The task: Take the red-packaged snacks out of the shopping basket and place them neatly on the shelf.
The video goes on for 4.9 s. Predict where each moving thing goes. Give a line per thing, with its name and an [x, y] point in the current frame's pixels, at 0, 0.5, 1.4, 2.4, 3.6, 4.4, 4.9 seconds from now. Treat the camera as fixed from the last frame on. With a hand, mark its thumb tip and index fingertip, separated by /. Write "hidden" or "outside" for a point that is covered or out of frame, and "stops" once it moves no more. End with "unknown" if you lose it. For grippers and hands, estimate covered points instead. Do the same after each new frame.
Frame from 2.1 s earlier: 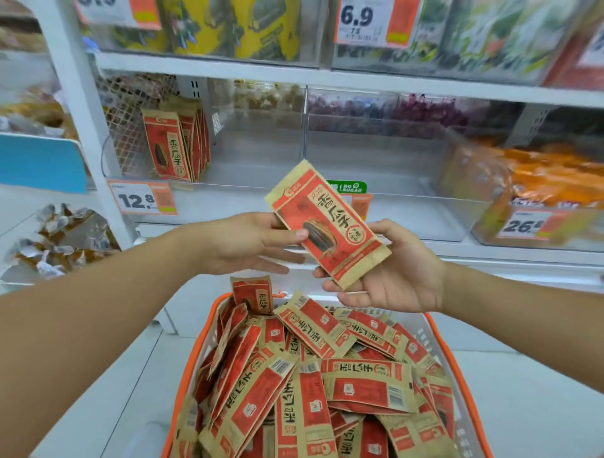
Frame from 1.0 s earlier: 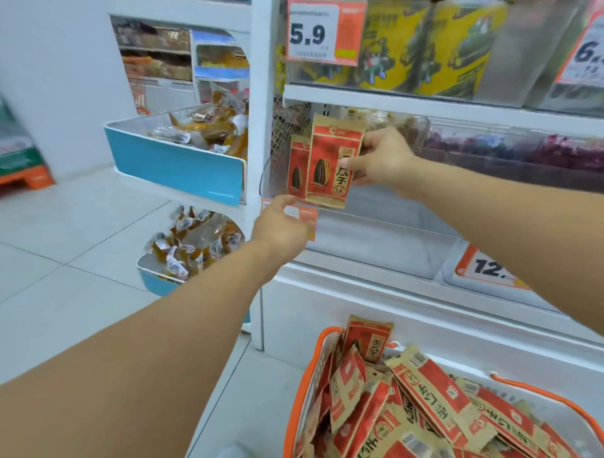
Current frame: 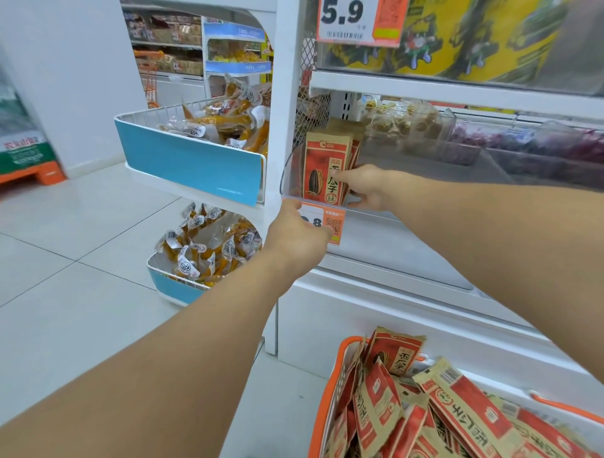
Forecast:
red and tan sunflower seed packet: [326, 171] [325, 171] [339, 177] [339, 177] hidden hidden hidden
red and tan sunflower seed packet: [393, 352] [393, 352] [398, 356] [446, 248] [324, 172] stops
left hand: [329, 226]/[306, 201] [334, 221]/[312, 205] [405, 387]/[390, 377] [430, 286]/[419, 277] [325, 233]/[307, 203] [355, 242]/[347, 235] [461, 381]/[452, 376]
right hand: [331, 174]/[335, 176] [331, 168]/[330, 178] [443, 385]/[430, 350] [508, 212]/[513, 221] [328, 169]/[334, 163] [362, 160]/[378, 171] [502, 454]/[513, 407]

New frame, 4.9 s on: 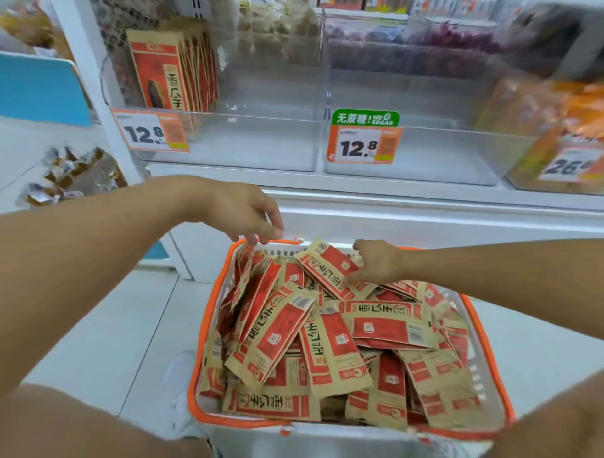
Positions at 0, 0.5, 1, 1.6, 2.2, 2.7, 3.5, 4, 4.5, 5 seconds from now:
red and tan sunflower seed packet: [332, 269] [314, 249] [306, 140] [178, 47] [158, 82] [149, 80] [150, 81] [150, 81] [150, 81] hidden
red and tan sunflower seed packet: [244, 272] [244, 272] [244, 272] [244, 272] [244, 272] [244, 272] [255, 258] [276, 135] [209, 7] [151, 84]
left hand: [283, 234]/[282, 235] [292, 234]/[288, 214] [311, 186]/[294, 148] [187, 136]/[143, 93] [155, 148]/[139, 123] [171, 153]/[158, 136] [232, 262]/[239, 241] [281, 173]/[284, 169] [173, 127]/[152, 108] [158, 144]/[142, 128]
right hand: [340, 284]/[356, 255] [338, 248]/[343, 245] [338, 146]/[341, 86] [178, 38]/[179, 40] [156, 82]/[171, 74] [173, 76]/[191, 62] [264, 237]/[259, 239] [301, 100]/[300, 105] [220, 6]/[212, 3] [157, 85]/[169, 80]

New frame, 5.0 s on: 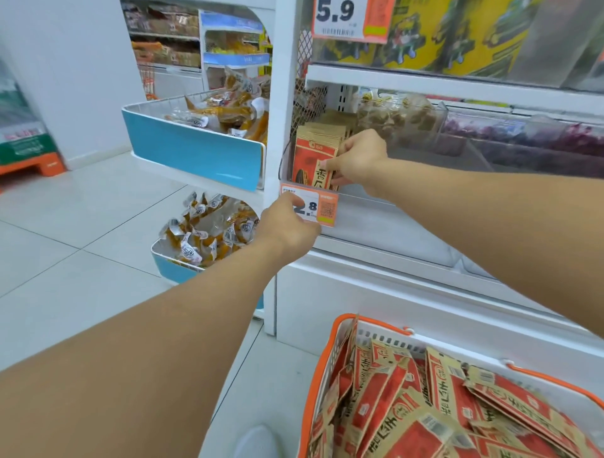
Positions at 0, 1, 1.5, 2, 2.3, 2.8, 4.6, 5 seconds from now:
red and tan sunflower seed packet: [385, 401] [386, 394] [442, 342] [470, 257] [462, 286] [360, 136] [300, 165] [300, 165]
red and tan sunflower seed packet: [413, 434] [413, 434] [413, 434] [413, 434] [413, 434] [413, 434] [436, 411] [584, 253]
left hand: [318, 220]/[305, 203] [345, 335]/[335, 327] [410, 359]/[408, 329] [442, 226]/[438, 221] [469, 250]/[466, 238] [317, 207]/[292, 184] [401, 319]/[387, 329] [509, 281]/[482, 273]
right hand: [322, 168]/[336, 166] [411, 389]/[375, 360] [480, 311]/[489, 321] [518, 319]/[494, 297] [474, 281]/[463, 273] [371, 141]/[369, 130] [462, 435]/[445, 402] [594, 244]/[516, 270]

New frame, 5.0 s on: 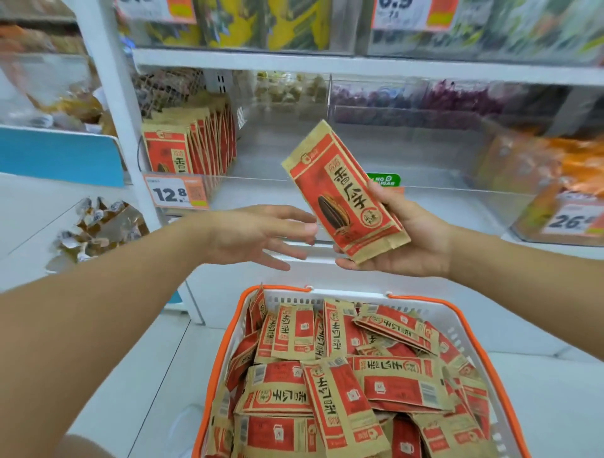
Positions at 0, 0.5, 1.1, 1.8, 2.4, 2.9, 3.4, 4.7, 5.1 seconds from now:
red and tan sunflower seed packet: [346, 194] [274, 195] [171, 125] [164, 152] [164, 158] stops
left hand: [317, 227]/[318, 225] [268, 214]/[273, 190] [169, 204]/[157, 177] [174, 203]/[157, 176] [171, 199]/[155, 174] [185, 199]/[164, 150] [189, 198]/[180, 159] [296, 311]/[288, 302] [338, 312]/[329, 299]
right hand: [366, 185]/[327, 217] [289, 196]/[283, 192] [183, 126]/[184, 126] [171, 161]/[180, 161] [158, 158]/[169, 152] [210, 106]/[190, 132] [246, 107]/[239, 139] [362, 329]/[363, 317] unknown

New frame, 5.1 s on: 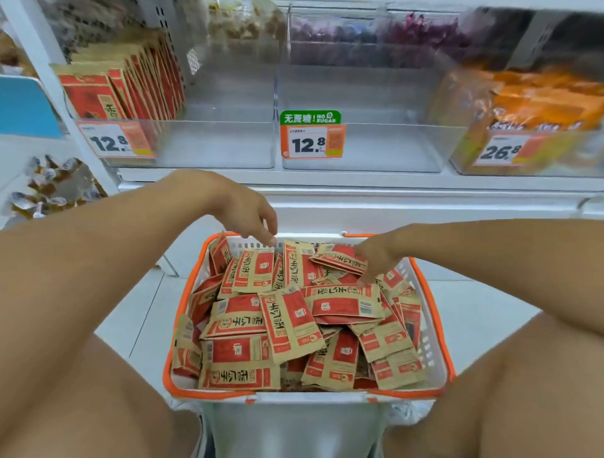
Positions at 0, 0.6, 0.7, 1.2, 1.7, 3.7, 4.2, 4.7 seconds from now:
red and tan sunflower seed packet: [346, 254] [337, 248] [335, 243] [289, 190] [268, 132] [191, 72] stops
red and tan sunflower seed packet: [291, 324] [291, 324] [291, 324] [291, 324] [291, 324] [291, 324] [284, 291] [294, 151]
left hand: [280, 244]/[276, 235] [271, 249]/[275, 220] [274, 249]/[281, 214] [271, 178]/[275, 188] [257, 161]/[258, 146] [246, 245]/[251, 238] [263, 268]/[274, 249] [262, 192]/[271, 185]

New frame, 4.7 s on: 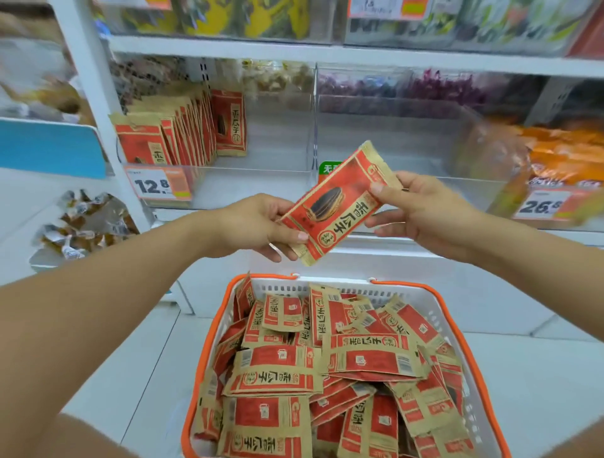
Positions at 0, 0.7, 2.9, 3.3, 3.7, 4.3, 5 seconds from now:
red and tan sunflower seed packet: [339, 203] [233, 123] [225, 119] [225, 119] [225, 119] hidden hidden
red and tan sunflower seed packet: [373, 356] hidden [355, 326] [346, 201] [275, 162] [232, 129] [209, 123]
left hand: [305, 242]/[313, 235] [196, 176]/[187, 148] [327, 294]/[325, 267] [321, 190]/[309, 174] [255, 155]/[243, 128] [194, 184]/[182, 159] [224, 187]/[217, 172]
right hand: [370, 189]/[366, 193] [245, 106]/[245, 103] [387, 351]/[363, 313] [369, 183]/[322, 208] [285, 177]/[280, 162] [235, 143]/[239, 136] [225, 125]/[234, 114]

